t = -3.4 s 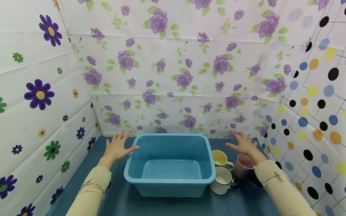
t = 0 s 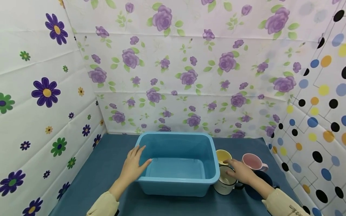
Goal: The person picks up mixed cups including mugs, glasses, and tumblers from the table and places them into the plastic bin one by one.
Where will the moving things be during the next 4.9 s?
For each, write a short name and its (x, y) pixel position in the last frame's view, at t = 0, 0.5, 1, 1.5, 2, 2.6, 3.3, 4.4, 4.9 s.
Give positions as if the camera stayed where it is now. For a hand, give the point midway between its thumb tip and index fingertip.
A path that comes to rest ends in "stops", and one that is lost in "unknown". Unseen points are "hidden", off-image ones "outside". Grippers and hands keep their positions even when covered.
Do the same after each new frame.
right hand: (220, 166) (217, 168) (215, 171) (216, 175) (216, 175) (216, 178) (215, 177) (216, 176) (219, 178)

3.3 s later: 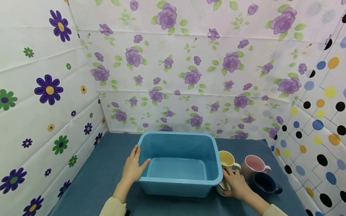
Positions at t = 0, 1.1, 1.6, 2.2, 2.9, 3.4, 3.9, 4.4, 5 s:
white mug with black rim and handle: (225, 185) (227, 186) (230, 187) (235, 186) (237, 173) (235, 162) (225, 156) (211, 150) (197, 147)
right hand: (217, 178) (218, 177) (222, 180) (225, 180) (227, 167) (224, 156) (214, 148) (201, 143) (187, 141)

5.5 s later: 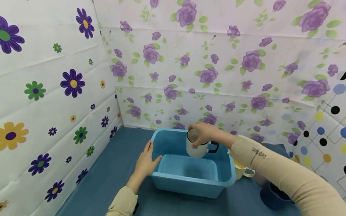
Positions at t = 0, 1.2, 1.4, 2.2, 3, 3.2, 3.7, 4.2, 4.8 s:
white mug with black rim and handle: (197, 144) (174, 151) (174, 152) (172, 155) (172, 158) stops
right hand: (187, 137) (165, 145) (166, 146) (164, 149) (163, 153) (163, 153) (164, 153) (168, 150) (171, 150)

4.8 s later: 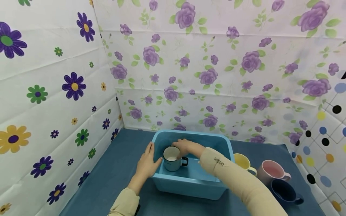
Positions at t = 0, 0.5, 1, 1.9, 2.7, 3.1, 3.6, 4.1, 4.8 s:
right hand: (172, 152) (175, 153) (179, 153) (193, 149) (210, 156) (220, 157) (228, 162) (232, 160) (232, 157)

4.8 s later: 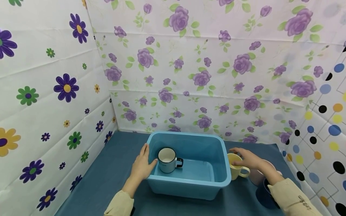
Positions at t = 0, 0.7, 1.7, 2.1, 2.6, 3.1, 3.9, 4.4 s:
pale yellow mug: (234, 166) (234, 166) (235, 167) (235, 167) (236, 168) (236, 168) (232, 165) (235, 159)

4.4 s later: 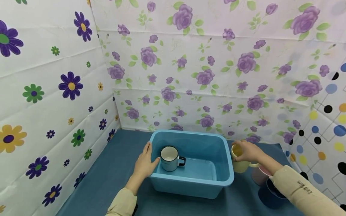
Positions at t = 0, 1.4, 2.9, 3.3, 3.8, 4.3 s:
pale yellow mug: (241, 158) (240, 142) (216, 142) (211, 142) (205, 145) (201, 149)
right hand: (229, 152) (229, 135) (206, 135) (200, 136) (195, 137) (192, 141)

